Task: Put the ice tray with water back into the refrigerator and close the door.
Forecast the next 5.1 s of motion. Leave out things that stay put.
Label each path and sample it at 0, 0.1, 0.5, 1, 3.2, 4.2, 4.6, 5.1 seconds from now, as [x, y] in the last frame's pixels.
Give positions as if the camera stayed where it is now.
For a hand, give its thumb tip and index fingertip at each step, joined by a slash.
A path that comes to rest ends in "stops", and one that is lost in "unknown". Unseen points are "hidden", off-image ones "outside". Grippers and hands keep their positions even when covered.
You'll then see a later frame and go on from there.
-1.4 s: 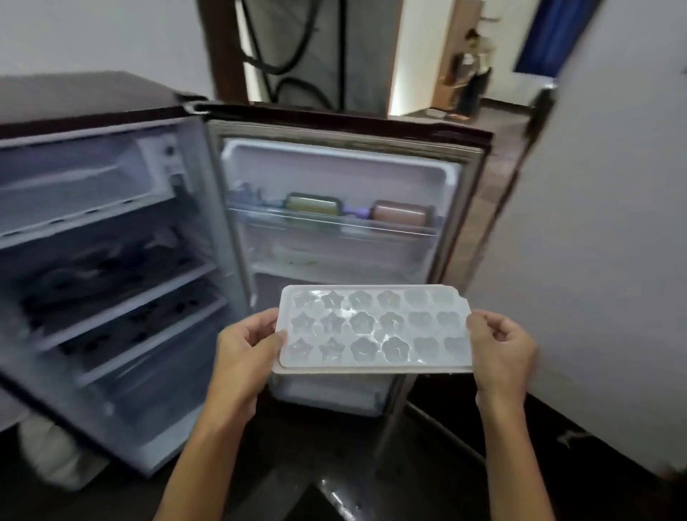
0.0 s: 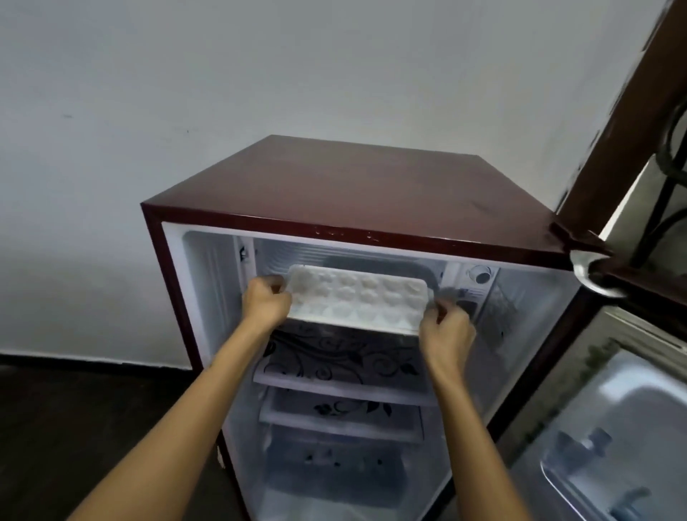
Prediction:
white plastic ice tray: [357, 300] [359, 286] [357, 272] [349, 264] [340, 298] stops
maroon refrigerator door: [612, 424] [612, 424] [612, 424] [612, 424] outside hidden hidden hidden
left hand: [282, 294]/[293, 283] [288, 280]/[298, 276] [293, 266]/[298, 265] [297, 261]/[296, 263] unknown
right hand: [437, 302]/[432, 300] [431, 289]/[426, 290] [421, 276]/[413, 280] [407, 272]/[401, 276] unknown

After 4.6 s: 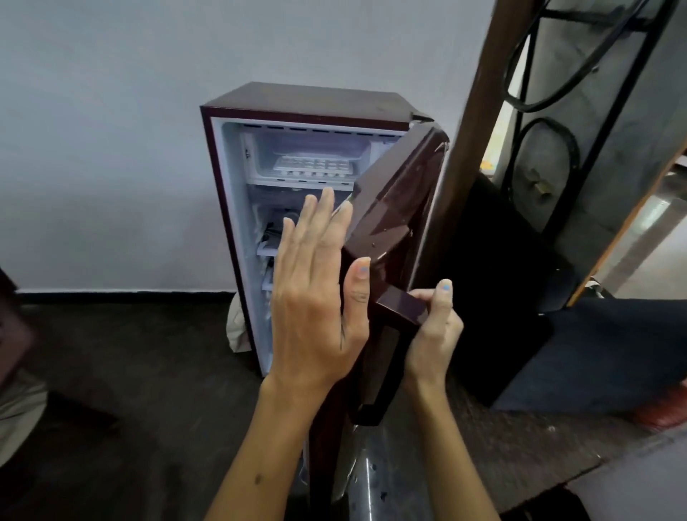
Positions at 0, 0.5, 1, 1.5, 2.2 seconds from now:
maroon refrigerator door: [378, 301] [339, 284] [318, 260] [312, 240] [318, 238]
left hand: [355, 250]/[341, 203] [255, 197]/[255, 173] [203, 161]/[204, 136] [197, 137]/[199, 115] [206, 123]/[207, 101]
right hand: [448, 286]/[404, 302] [309, 260]/[289, 274] [218, 216]/[231, 238] [192, 192]/[220, 206] [200, 184]/[225, 191]

